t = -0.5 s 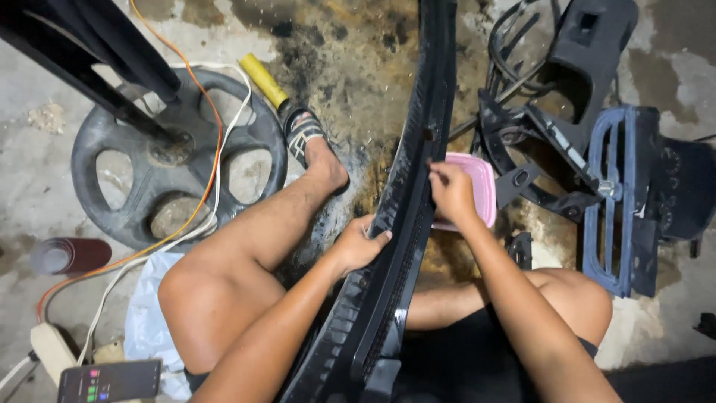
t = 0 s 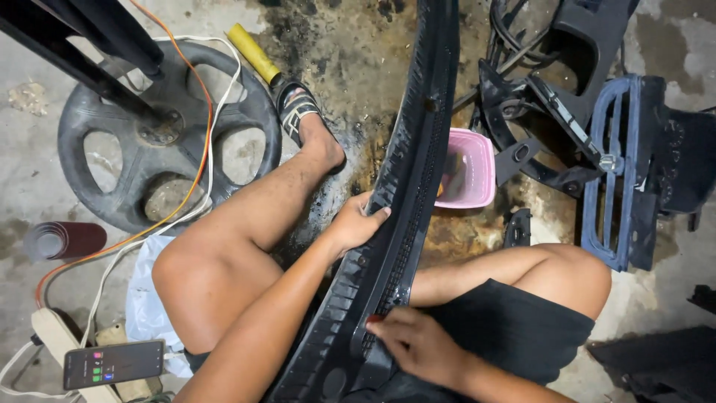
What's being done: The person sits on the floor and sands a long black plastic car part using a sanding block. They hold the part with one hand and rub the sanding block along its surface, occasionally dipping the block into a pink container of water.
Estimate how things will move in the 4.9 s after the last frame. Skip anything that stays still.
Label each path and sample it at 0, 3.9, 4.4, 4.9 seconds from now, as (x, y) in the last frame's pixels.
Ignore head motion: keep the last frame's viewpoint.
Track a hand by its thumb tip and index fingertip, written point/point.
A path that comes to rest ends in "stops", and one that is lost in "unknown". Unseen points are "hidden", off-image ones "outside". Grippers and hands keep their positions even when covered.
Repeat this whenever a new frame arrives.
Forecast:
long black plastic car cowl panel: (416, 157) (439, 124) (449, 118) (437, 95)
right hand: (380, 328)/(372, 332) (440, 205)/(435, 211) (453, 205)/(444, 202) (458, 171)/(455, 173)

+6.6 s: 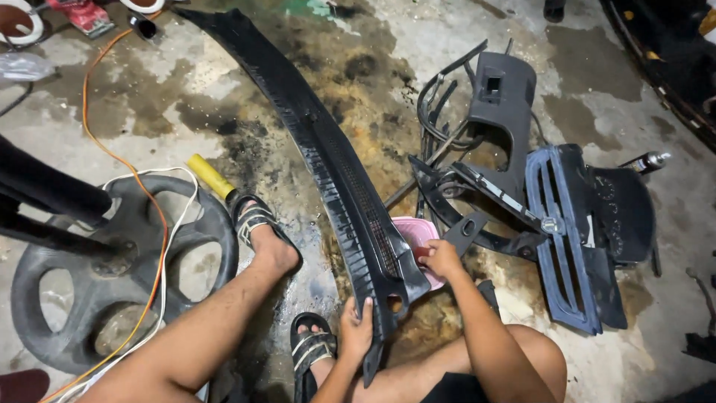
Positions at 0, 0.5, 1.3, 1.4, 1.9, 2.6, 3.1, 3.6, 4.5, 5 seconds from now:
long black plastic car cowl panel: (324, 159) (325, 157) (311, 159) (315, 148) (315, 148) (315, 148) (315, 148) (315, 148) (315, 148) (334, 182)
small reddish-brown sanding block: (422, 254) (413, 257) (392, 264) (390, 269) (380, 270) (383, 280) (371, 270) (361, 272) (366, 304) hidden
left hand: (367, 299)/(371, 300) (362, 295)/(369, 300) (354, 267)/(345, 258) (362, 265)/(358, 255) (368, 278)/(359, 266) (380, 270)/(376, 262) (362, 265)/(364, 253) (353, 262)/(358, 251) (354, 294)/(353, 283) (351, 283)/(355, 277)
right hand: (418, 259)/(422, 253) (421, 259)/(411, 257) (391, 265)/(403, 245) (389, 273)/(399, 256) (389, 274)/(390, 265) (380, 272)/(385, 267) (385, 257)/(379, 264) (371, 268)/(367, 261) (362, 303)/(371, 295) (369, 285)/(355, 278)

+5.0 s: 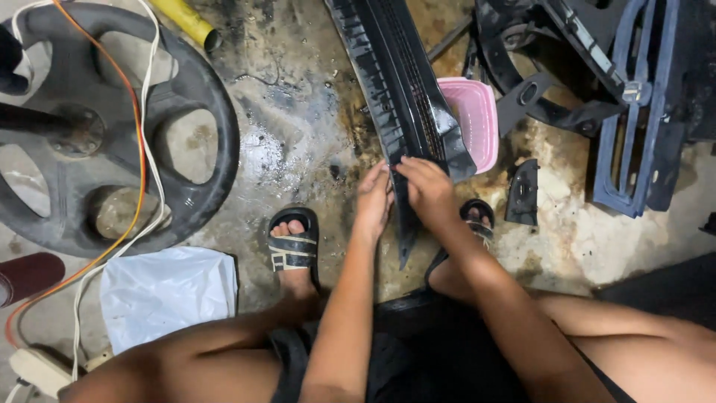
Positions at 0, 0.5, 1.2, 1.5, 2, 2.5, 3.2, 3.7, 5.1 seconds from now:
long black plastic car cowl panel: (375, 22) (373, 34) (374, 38) (379, 37) (379, 25) (375, 19) (388, 25) (388, 40) (404, 18)
left hand: (384, 170)/(386, 161) (395, 162)/(400, 159) (386, 161)/(389, 160) (389, 162)/(393, 164) (393, 166)/(397, 164) (395, 164)/(398, 164) (491, 148)/(400, 72) (470, 198)/(413, 114) (411, 227)/(407, 231)
right hand: (410, 175)/(394, 167) (417, 176)/(400, 166) (413, 188)/(395, 179) (410, 191)/(394, 183) (420, 181)/(405, 175) (415, 186)/(402, 180) (465, 175)/(453, 165) (453, 179)/(441, 172) (438, 226)/(443, 212)

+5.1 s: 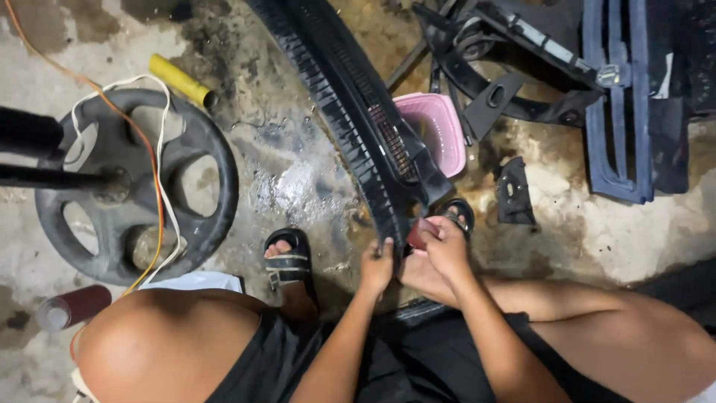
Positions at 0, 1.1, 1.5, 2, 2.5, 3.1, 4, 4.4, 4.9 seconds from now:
long black plastic car cowl panel: (324, 62) (331, 46) (325, 54) (331, 63) (334, 59) (327, 59) (325, 57) stops
small reddish-brown sanding block: (420, 234) hidden hidden hidden hidden (429, 223) (405, 230) (407, 230) (393, 221)
left hand: (390, 237)/(390, 242) (353, 201)/(395, 197) (341, 213)/(392, 207) (340, 211)/(393, 203) (342, 209)/(395, 203) (355, 204)/(392, 208) (359, 205)/(394, 206) (375, 200)/(397, 201) (396, 219)/(390, 209)
right hand: (416, 234)/(420, 220) (392, 243)/(378, 236) (397, 239)/(386, 227) (392, 238)/(383, 225) (388, 246)/(376, 234) (433, 220)/(434, 209) (401, 228)/(408, 217) (402, 224)/(407, 216) (392, 224)/(394, 216)

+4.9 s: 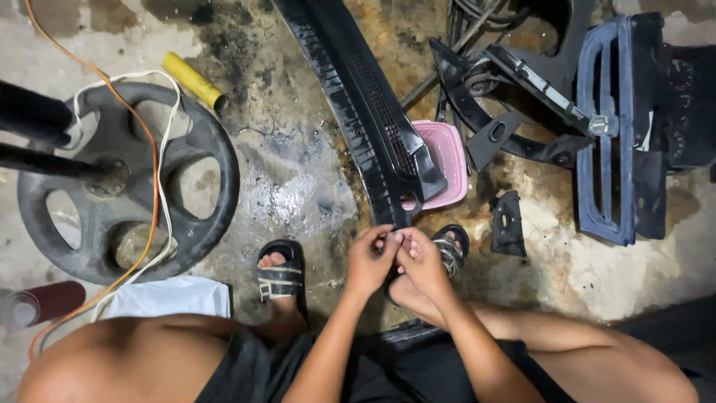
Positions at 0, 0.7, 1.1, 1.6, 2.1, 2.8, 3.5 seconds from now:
long black plastic car cowl panel: (342, 76) (342, 76) (342, 76) (342, 76) (342, 76) (342, 76) (352, 62)
left hand: (399, 237)/(393, 227) (387, 232)/(383, 227) (394, 238)/(391, 228) (394, 236)/(392, 226) (397, 243)/(390, 234) (377, 234)/(361, 229) (378, 238)/(385, 231)
right hand: (393, 242)/(394, 235) (400, 242)/(403, 224) (398, 244)/(396, 232) (395, 249)/(400, 233) (395, 242)/(396, 239) (402, 233)/(406, 226) (399, 261)/(387, 250)

